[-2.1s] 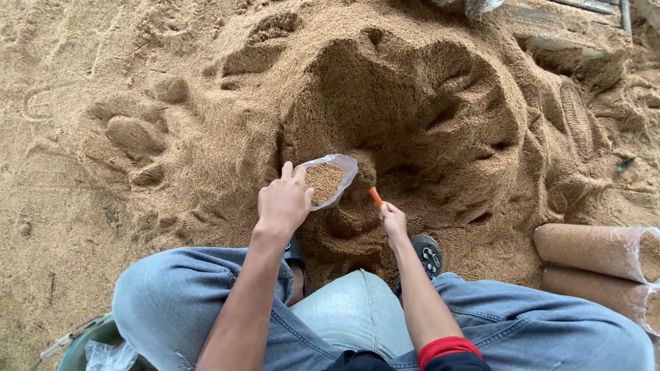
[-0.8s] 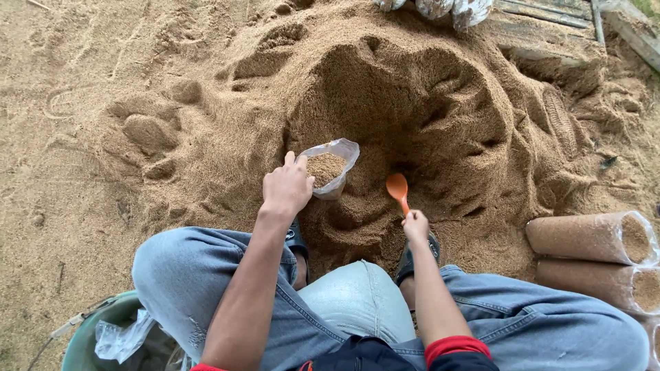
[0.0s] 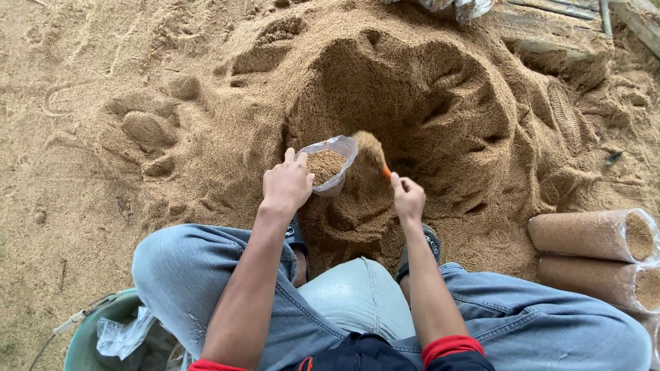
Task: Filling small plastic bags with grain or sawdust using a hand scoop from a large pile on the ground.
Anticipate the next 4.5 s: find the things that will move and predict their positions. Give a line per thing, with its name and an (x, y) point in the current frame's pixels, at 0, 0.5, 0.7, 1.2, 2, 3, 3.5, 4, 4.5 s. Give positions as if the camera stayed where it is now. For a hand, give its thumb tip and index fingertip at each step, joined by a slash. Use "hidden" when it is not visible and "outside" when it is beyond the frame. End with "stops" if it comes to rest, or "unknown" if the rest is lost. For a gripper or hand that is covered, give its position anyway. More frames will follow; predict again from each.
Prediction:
orange plastic scoop: (377, 159) (356, 133) (399, 128) (383, 183) (363, 187) (361, 134) (391, 170) (356, 227) (366, 201)
left hand: (312, 178)/(303, 164) (311, 178)/(303, 163) (312, 179)/(302, 163) (312, 180)/(303, 162) (312, 180)/(302, 162) (315, 174)/(308, 161) (313, 198)/(307, 179) (314, 200)/(310, 181) (310, 183)/(302, 181)
right hand: (394, 175)/(388, 189) (388, 158)/(386, 151) (409, 168)/(409, 153) (380, 219)/(380, 208) (380, 206)/(373, 208) (390, 165)/(383, 163) (416, 192)/(410, 190) (367, 239)/(368, 238) (382, 212)/(386, 216)

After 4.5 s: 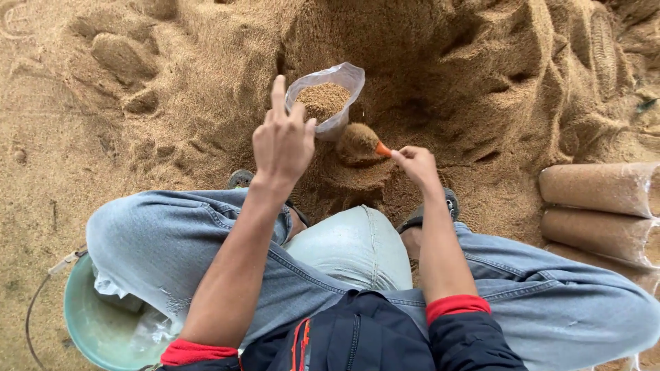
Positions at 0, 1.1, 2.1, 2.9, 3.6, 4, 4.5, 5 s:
orange plastic scoop: (371, 145) (355, 88) (378, 87) (365, 77) (370, 81) (378, 56) (389, 68) (368, 66)
open clear plastic bag of sawdust: (325, 101) (330, 99) (327, 102) (329, 126) (332, 130) (325, 124) (331, 121) (329, 117)
left hand: (311, 120)/(302, 117) (330, 148)/(338, 128) (310, 92)/(281, 80) (302, 142)/(299, 154) (313, 124)/(304, 118) (288, 119)/(286, 126) (311, 114)/(294, 97) (305, 132)/(306, 96)
right hand: (388, 157)/(393, 162) (378, 101)/(381, 108) (410, 111)/(405, 108) (358, 119)/(365, 112) (350, 122)/(355, 130) (367, 104)/(365, 114) (371, 113)/(369, 122) (355, 108)/(354, 117)

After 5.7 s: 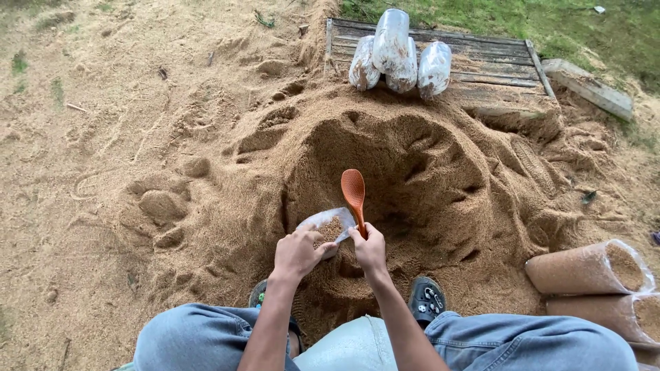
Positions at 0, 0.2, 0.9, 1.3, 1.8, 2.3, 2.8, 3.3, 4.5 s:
orange plastic scoop: (355, 196) (355, 196) (385, 250) (360, 239) (362, 214) (364, 180) (329, 207) (337, 202) (381, 238)
left hand: (334, 244)/(323, 242) (322, 249)/(319, 249) (333, 233)/(322, 236) (314, 216)/(310, 226) (313, 220)/(307, 218) (314, 224)/(306, 215) (306, 239)/(309, 226) (303, 233)/(310, 204) (307, 230)/(315, 213)
right hand: (350, 230)/(351, 236) (349, 231)/(351, 236) (390, 265)/(386, 267) (364, 252)/(362, 251) (355, 233)/(350, 227) (380, 189)/(375, 196) (350, 208)/(347, 217) (361, 203)/(358, 214) (388, 243)/(389, 254)

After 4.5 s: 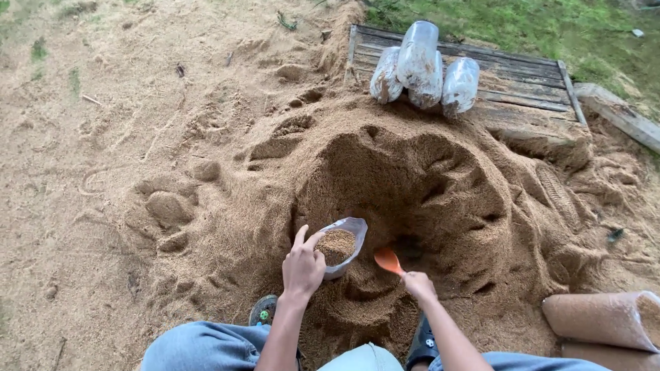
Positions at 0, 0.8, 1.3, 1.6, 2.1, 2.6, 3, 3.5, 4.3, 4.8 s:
orange plastic scoop: (391, 264) (365, 217) (355, 225) (348, 227) (386, 202) (385, 243) (383, 224) (370, 211) (354, 235) (351, 231)
right hand: (398, 270)/(398, 281) (377, 226)/(377, 239) (377, 228)/(379, 237) (369, 235)/(369, 235) (402, 227)/(396, 220) (387, 253)/(388, 252) (391, 236)/(389, 243) (391, 220)/(387, 229) (375, 243)/(376, 247) (377, 243)/(376, 237)

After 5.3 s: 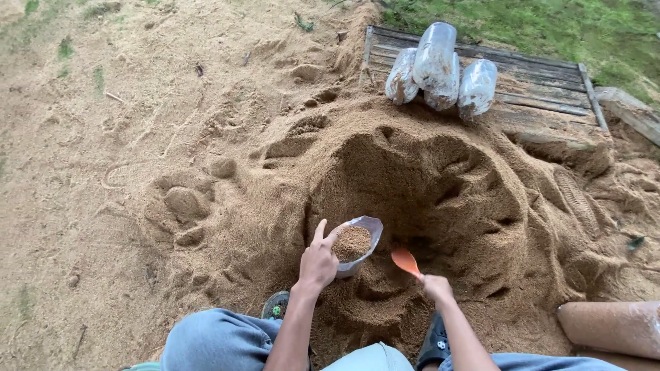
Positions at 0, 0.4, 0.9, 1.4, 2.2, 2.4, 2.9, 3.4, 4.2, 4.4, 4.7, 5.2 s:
orange plastic scoop: (407, 264) (381, 244) (381, 217) (373, 229) (405, 209) (415, 259) (397, 242) (378, 223) (366, 230) (365, 229) (362, 224) (398, 261)
left hand: (325, 252)/(339, 232) (331, 256)/(344, 245) (334, 253)/(340, 236) (329, 253)/(339, 225) (329, 257)/(342, 219) (330, 256)/(341, 214) (328, 249)/(336, 218) (320, 248)/(337, 237) (329, 247)/(339, 220) (326, 247)/(339, 221) (321, 250)/(338, 218) (327, 252)/(349, 229)
right hand: (419, 277)/(415, 280) (380, 244)/(380, 252) (392, 228)/(391, 235) (395, 236)/(394, 244) (419, 236)/(418, 226) (420, 276)/(416, 275) (382, 243)/(384, 241) (384, 232)/(385, 235) (389, 237)/(385, 239) (386, 236)/(384, 237) (389, 233)/(389, 230) (404, 275)/(401, 280)

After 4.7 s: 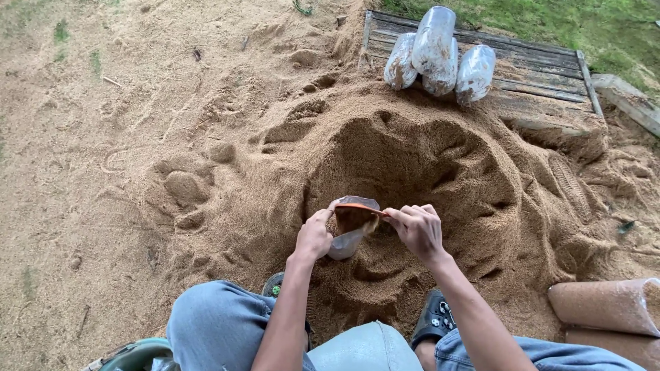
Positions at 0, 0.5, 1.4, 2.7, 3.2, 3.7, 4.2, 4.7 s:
orange plastic scoop: (361, 208) (396, 246) (372, 209) (359, 206) (414, 254) (365, 266) (390, 210) (383, 202)
left hand: (321, 234)/(337, 203) (326, 235)/(348, 213) (331, 239)/(341, 219) (320, 234)/(333, 200) (329, 224)/(329, 197) (328, 211)/(322, 215) (329, 214)/(318, 223) (326, 222)/(318, 221)
right hand: (387, 217)/(388, 213) (401, 260)/(399, 265) (379, 222)/(379, 227) (384, 223)/(383, 217) (418, 275)/(417, 272) (370, 283)/(366, 288) (400, 230)/(396, 236) (395, 236)/(393, 222)

